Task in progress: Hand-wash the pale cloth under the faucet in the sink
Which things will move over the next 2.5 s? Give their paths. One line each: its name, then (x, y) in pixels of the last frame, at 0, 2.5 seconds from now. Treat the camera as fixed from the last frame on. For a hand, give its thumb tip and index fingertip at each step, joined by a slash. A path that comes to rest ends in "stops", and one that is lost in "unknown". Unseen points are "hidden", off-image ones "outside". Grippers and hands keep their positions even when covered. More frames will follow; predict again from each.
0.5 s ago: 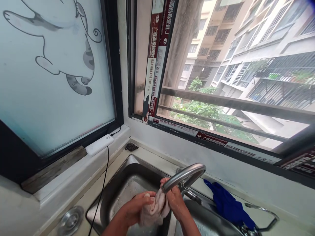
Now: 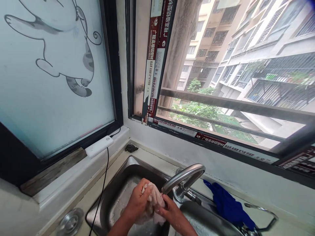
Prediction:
pale cloth: (154, 201) (155, 193)
left hand: (153, 185)/(152, 190) (155, 181)/(150, 180)
right hand: (156, 206)/(155, 201) (163, 193)/(162, 193)

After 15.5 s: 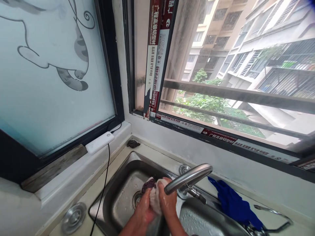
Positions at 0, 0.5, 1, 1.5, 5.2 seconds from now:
pale cloth: (155, 196) (153, 194) (152, 198) (155, 206) (155, 197)
right hand: (153, 189)/(152, 189) (153, 192)/(152, 188) (158, 190)/(156, 188) (165, 215)/(163, 205) (159, 191)/(160, 195)

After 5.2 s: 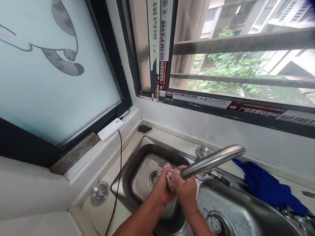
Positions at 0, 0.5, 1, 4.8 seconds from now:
pale cloth: (170, 178) (168, 174) (175, 179) (175, 190)
left hand: (172, 169)/(178, 172) (171, 163)/(177, 169) (169, 164)/(176, 170) (174, 178)/(176, 173)
right hand: (174, 173)/(175, 176) (165, 179)/(165, 179) (177, 190)/(178, 171) (184, 179)/(181, 169)

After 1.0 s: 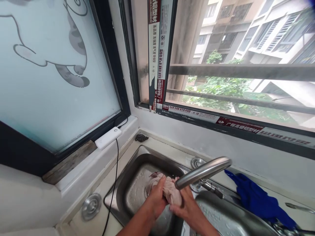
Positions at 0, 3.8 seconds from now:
pale cloth: (170, 191) (170, 202)
left hand: (165, 175)/(171, 181) (169, 189)/(171, 184)
right hand: (172, 203)/(173, 182) (179, 190)/(175, 180)

